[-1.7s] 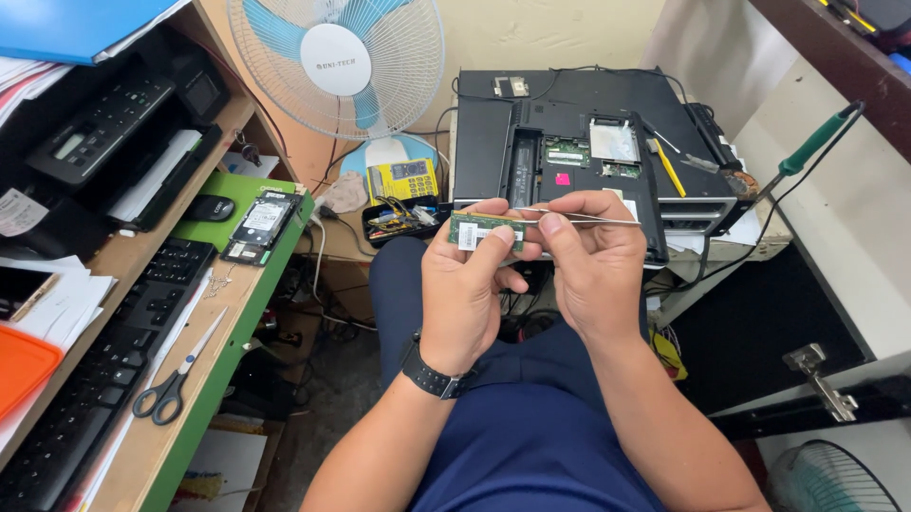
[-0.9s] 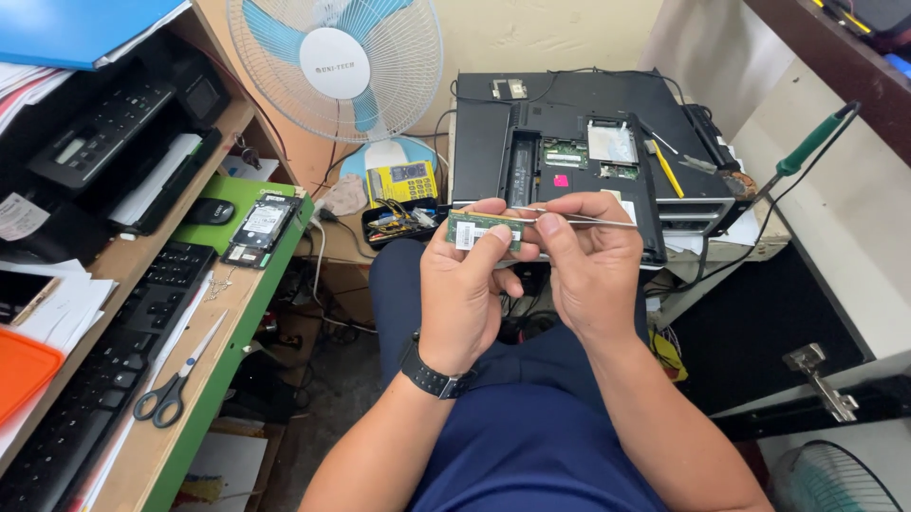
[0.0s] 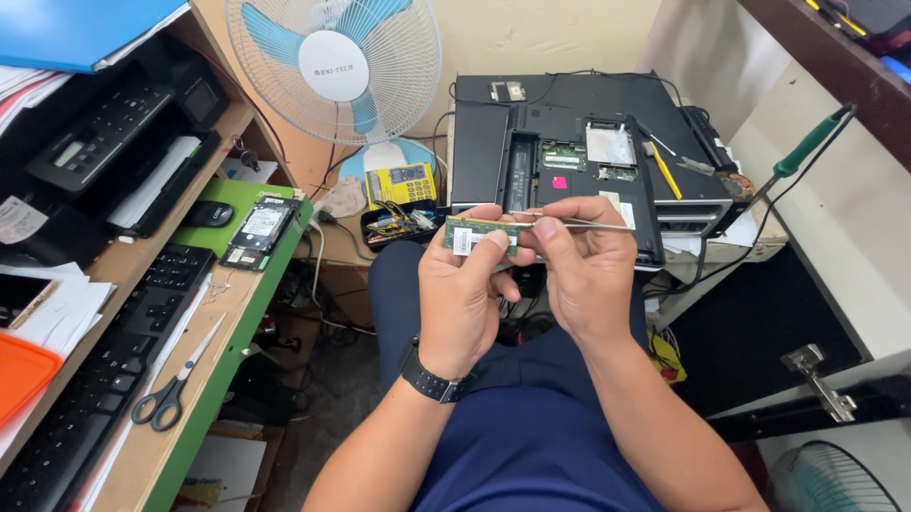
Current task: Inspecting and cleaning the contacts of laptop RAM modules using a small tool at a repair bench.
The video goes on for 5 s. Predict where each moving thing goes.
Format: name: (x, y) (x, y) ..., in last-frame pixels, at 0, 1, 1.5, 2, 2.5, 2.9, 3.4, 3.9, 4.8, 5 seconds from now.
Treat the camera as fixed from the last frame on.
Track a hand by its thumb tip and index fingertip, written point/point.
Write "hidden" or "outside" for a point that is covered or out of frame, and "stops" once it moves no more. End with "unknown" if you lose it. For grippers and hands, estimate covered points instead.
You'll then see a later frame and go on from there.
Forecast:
right hand: (546, 218)/(551, 212) (542, 218)/(548, 210) (541, 215)/(548, 206) (538, 218)/(545, 210) (534, 222)/(540, 214) (533, 223)/(542, 214) (535, 220)/(542, 212) (534, 217)/(540, 207) (528, 222)/(534, 213) (527, 222)/(534, 214)

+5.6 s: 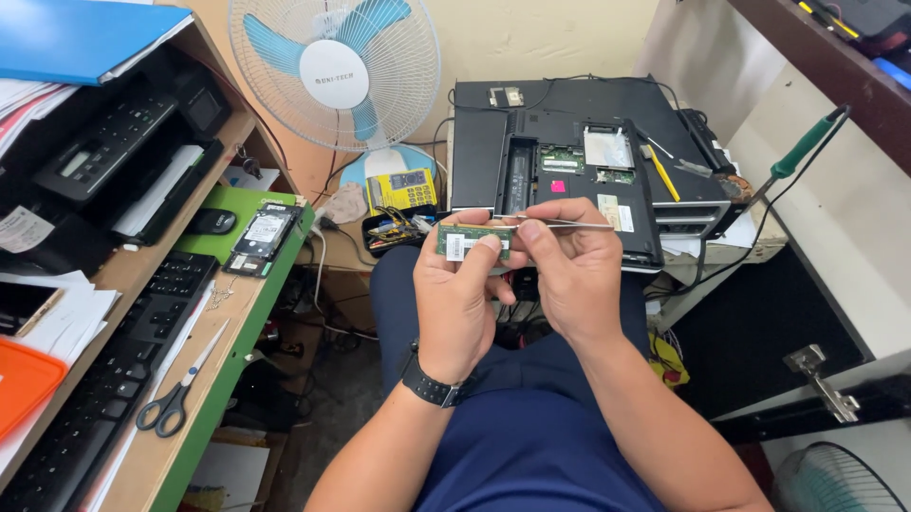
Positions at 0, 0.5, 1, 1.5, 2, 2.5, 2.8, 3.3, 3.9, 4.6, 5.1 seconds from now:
left hand: (494, 240)/(485, 216) (494, 239)/(485, 218) (493, 241)/(484, 220) (491, 241)/(480, 217) (491, 243)/(480, 222) (492, 241)/(483, 221) (493, 239)/(484, 219) (493, 239)/(484, 219) (491, 242)/(482, 222) (491, 242)/(483, 221) (475, 232)/(483, 211)

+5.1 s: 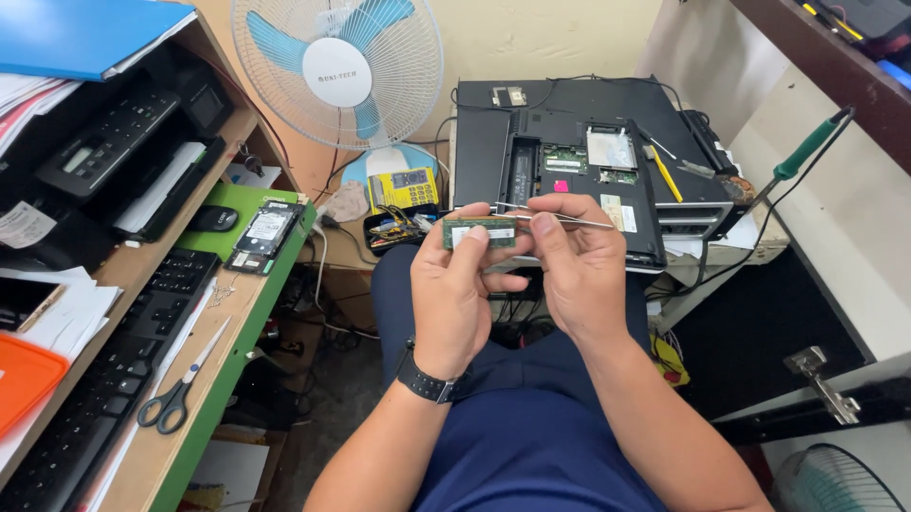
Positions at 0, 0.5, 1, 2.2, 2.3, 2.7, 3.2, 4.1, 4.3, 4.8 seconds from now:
left hand: (479, 232)/(487, 210) (493, 235)/(505, 212) stops
right hand: (539, 213)/(534, 202) (550, 206)/(556, 199) (545, 213)/(551, 207) stops

